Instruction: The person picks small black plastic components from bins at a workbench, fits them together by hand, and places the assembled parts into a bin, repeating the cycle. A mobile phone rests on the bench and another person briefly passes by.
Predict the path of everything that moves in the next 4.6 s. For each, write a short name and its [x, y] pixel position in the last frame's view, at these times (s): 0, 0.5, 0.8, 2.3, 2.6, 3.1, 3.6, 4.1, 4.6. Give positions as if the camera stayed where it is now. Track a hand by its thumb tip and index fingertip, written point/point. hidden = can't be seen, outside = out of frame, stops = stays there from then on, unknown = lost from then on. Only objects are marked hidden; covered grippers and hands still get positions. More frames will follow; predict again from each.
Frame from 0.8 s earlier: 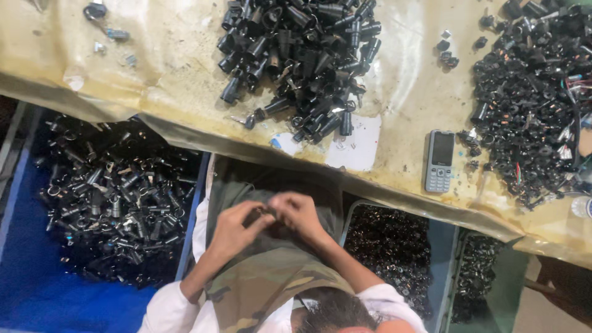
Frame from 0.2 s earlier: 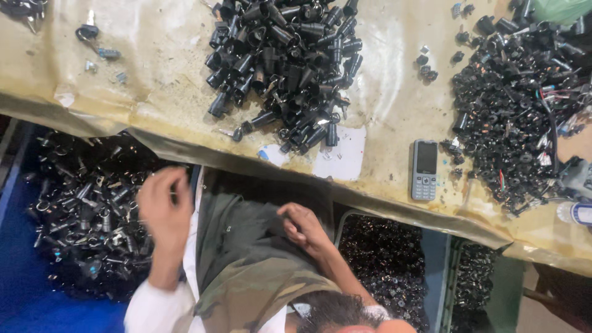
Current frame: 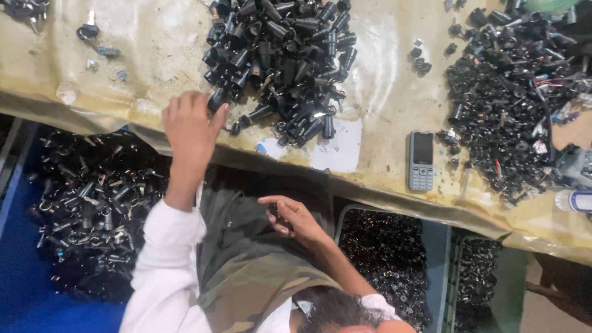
black cylindrical lock housing: [216, 100] [210, 107] [278, 202] hidden hidden hidden hidden hidden hidden
black lock housing with key: [260, 114] [260, 114] [260, 114] [260, 114] [266, 111] [269, 207] [262, 211] hidden hidden
black cylindrical lock housing: [215, 74] [215, 74] [215, 74] [215, 74] [215, 74] [215, 74] [215, 74] [215, 74] [203, 72]
small black switch insert: [274, 209] [291, 208] [298, 202] hidden hidden hidden hidden hidden hidden
left hand: [223, 107]/[202, 92] [226, 127]/[219, 104] [275, 203]/[289, 186] [205, 188]/[200, 176] [270, 118]/[264, 95] [276, 219]/[282, 189] [263, 226]/[264, 191] [167, 203]/[156, 197] [209, 78]/[197, 63]
right hand: [282, 204]/[266, 204] [295, 214]/[291, 205] [300, 204]/[303, 203] [294, 208]/[282, 210] [290, 210]/[284, 203] [294, 213]/[296, 205] [269, 215]/[269, 210] [287, 219]/[280, 225] [303, 219]/[298, 213]

